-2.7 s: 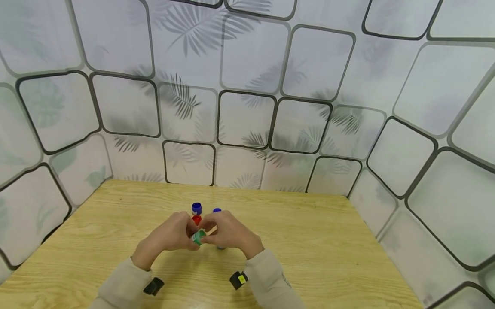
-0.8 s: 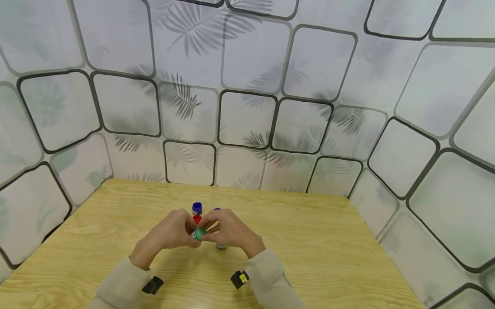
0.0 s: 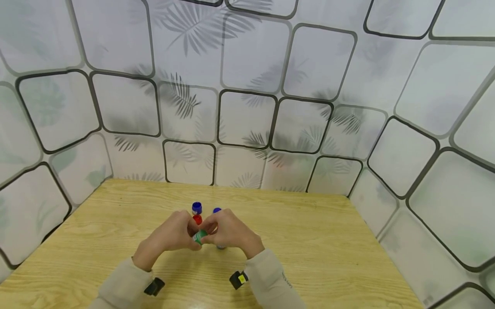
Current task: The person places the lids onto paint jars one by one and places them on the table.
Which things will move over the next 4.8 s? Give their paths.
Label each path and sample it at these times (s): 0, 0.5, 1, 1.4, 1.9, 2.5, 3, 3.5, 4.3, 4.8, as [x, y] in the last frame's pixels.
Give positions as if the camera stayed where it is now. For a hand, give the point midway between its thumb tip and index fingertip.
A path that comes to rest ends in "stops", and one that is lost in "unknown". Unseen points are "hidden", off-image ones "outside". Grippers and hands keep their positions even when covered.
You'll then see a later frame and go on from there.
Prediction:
light green paint jar: [198, 239] [196, 242] [192, 244] stops
light green jar lid: [201, 235] [197, 238] [193, 240] [192, 241] [191, 242] [191, 242] [191, 242] [191, 242] [191, 242] hidden
red paint jar: [197, 220] [197, 220] [197, 220] [197, 220] [197, 220] [197, 220] [193, 221] [188, 224] [202, 232] [205, 232]
left hand: [197, 245] [197, 246] [192, 249] [191, 250] [187, 228] [196, 223] [196, 224] [191, 228] [205, 237] [209, 238]
right hand: [199, 236] [203, 232] [208, 231] [210, 230] [217, 224] [224, 221] [218, 225] [218, 229] [219, 224] [210, 230]

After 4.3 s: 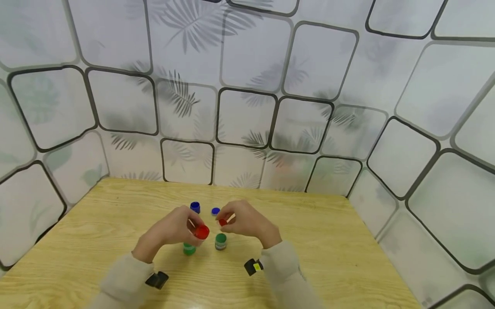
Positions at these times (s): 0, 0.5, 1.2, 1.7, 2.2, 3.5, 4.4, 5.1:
red jar lid: [223, 221] [211, 229] [211, 231] stops
right hand: [218, 225] [208, 231] stops

